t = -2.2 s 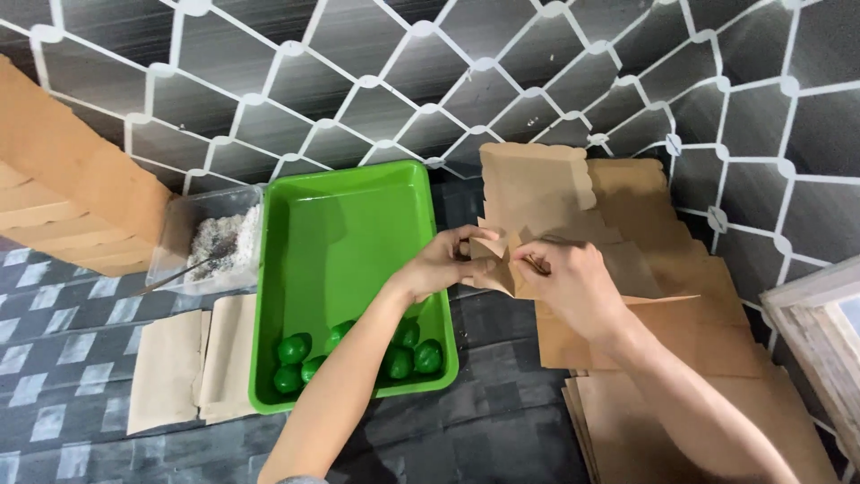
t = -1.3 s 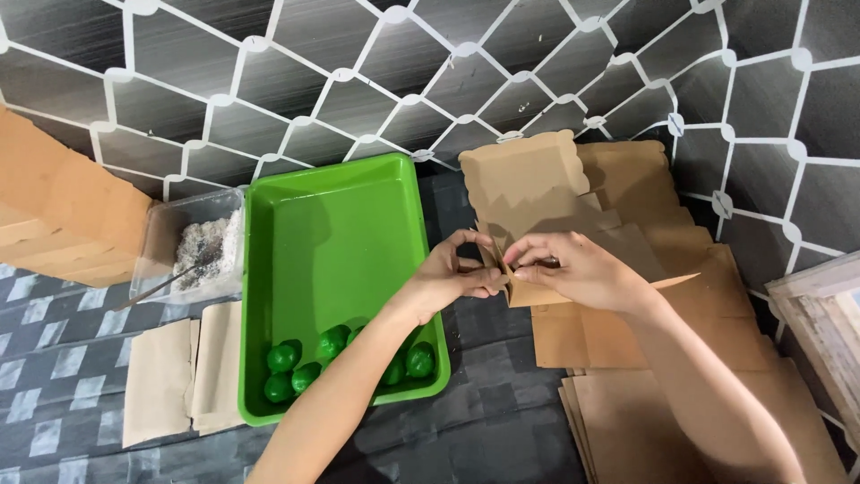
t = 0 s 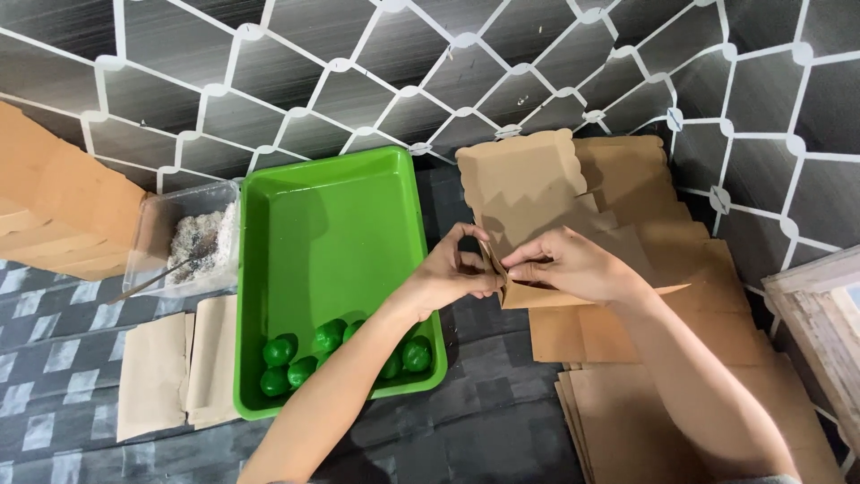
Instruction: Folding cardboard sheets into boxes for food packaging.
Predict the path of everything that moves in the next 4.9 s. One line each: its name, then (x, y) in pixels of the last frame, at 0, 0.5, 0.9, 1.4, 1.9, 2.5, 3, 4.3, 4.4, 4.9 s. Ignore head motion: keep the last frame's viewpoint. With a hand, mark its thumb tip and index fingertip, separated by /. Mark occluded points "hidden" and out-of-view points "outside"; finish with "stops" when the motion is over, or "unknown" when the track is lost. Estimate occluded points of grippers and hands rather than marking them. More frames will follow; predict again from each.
left hand: (501, 287)/(489, 243) (499, 291)/(492, 247) (500, 281)/(493, 246) (505, 288)/(490, 245) (494, 284)/(495, 243) (490, 273)/(507, 248) (495, 279)/(504, 267) (494, 284)/(505, 268) (493, 283)/(504, 267) (499, 293)/(497, 262)
right hand: (508, 271)/(502, 272) (503, 281)/(498, 279) (499, 281)/(499, 278) (498, 279)/(499, 278) (503, 274)/(501, 277) (512, 282)/(505, 291) (515, 274)/(512, 287) (531, 275)/(522, 278) (530, 269)/(513, 267) (617, 242)/(638, 243)

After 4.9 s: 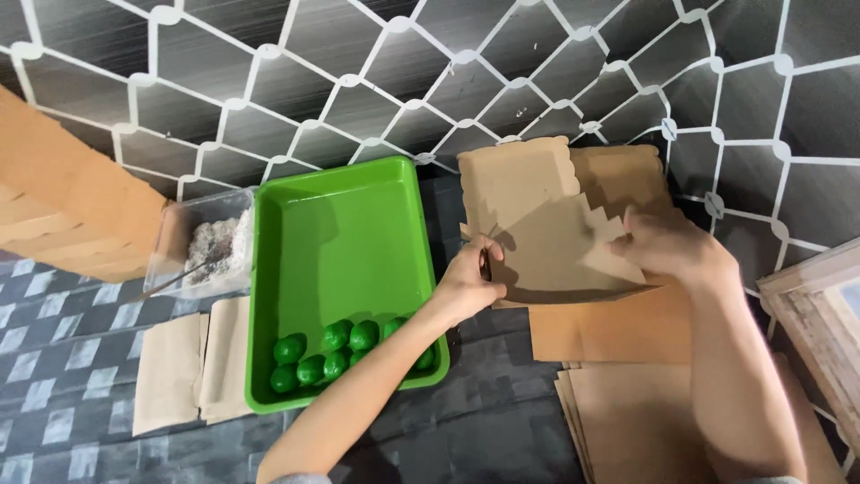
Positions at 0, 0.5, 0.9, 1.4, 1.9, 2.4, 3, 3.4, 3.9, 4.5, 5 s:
brown cardboard box blank with scalloped lid: (535, 226) (528, 236) (516, 234) (509, 235) (498, 232) (494, 228) (487, 228) stops
left hand: (501, 292)/(498, 262) (479, 289)/(479, 265) (484, 275)/(477, 265) (597, 290)/(600, 283) (568, 265)/(557, 256) (570, 262)/(562, 253) (561, 267)/(542, 240) (558, 265)/(539, 240) (557, 272)/(546, 250) (561, 280)/(550, 262) (556, 272)/(551, 262)
right hand: (614, 242)/(634, 243) (602, 274)/(597, 238) (594, 270)/(598, 234) (603, 269)/(597, 243) (591, 284)/(592, 258) (576, 274)/(575, 254) (568, 277)/(564, 258) (561, 278)/(561, 255) (554, 283)/(561, 254) (559, 279)/(564, 259) (555, 272)/(566, 256)

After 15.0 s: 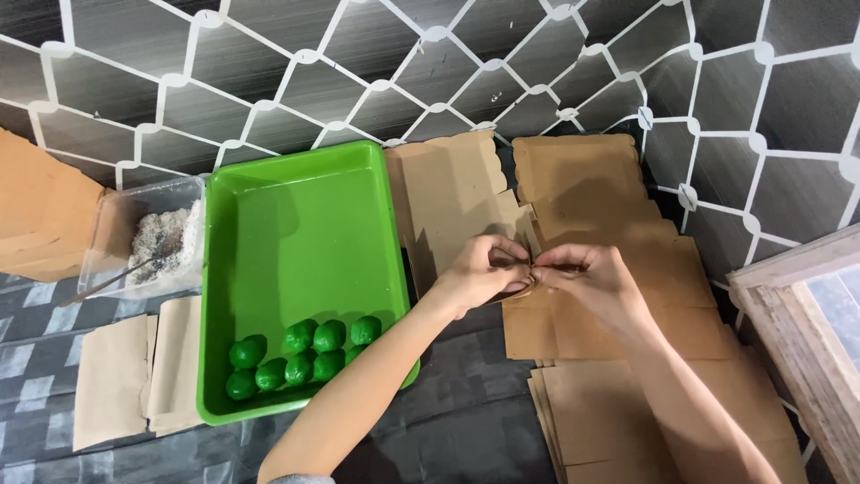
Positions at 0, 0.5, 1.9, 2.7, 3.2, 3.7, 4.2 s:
left hand: (534, 271)/(526, 258) (533, 271)/(528, 258) (531, 273)/(531, 260) (534, 280)/(530, 264) (540, 255)/(527, 250) (516, 264)/(511, 244) (508, 265)/(508, 252)

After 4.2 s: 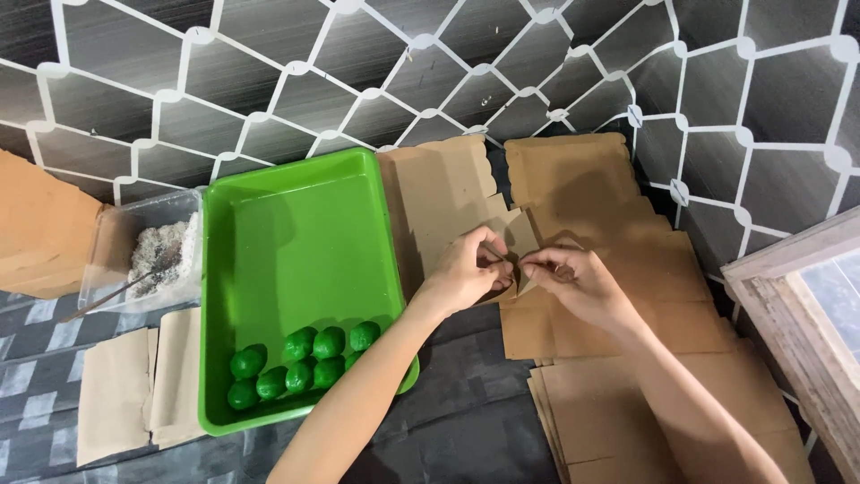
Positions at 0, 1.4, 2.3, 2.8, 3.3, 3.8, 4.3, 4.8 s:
left hand: (501, 265)/(501, 253) (514, 286)/(499, 254) (511, 287)/(501, 257) (506, 285)/(503, 256) (524, 264)/(518, 268) (524, 267)/(524, 269) (522, 268)/(525, 268) (517, 268)/(522, 260)
right hand: (525, 272)/(518, 262) (519, 278)/(513, 261) (525, 280)/(514, 262) (524, 283)/(514, 262) (535, 268)/(534, 251) (530, 270)/(531, 261) stops

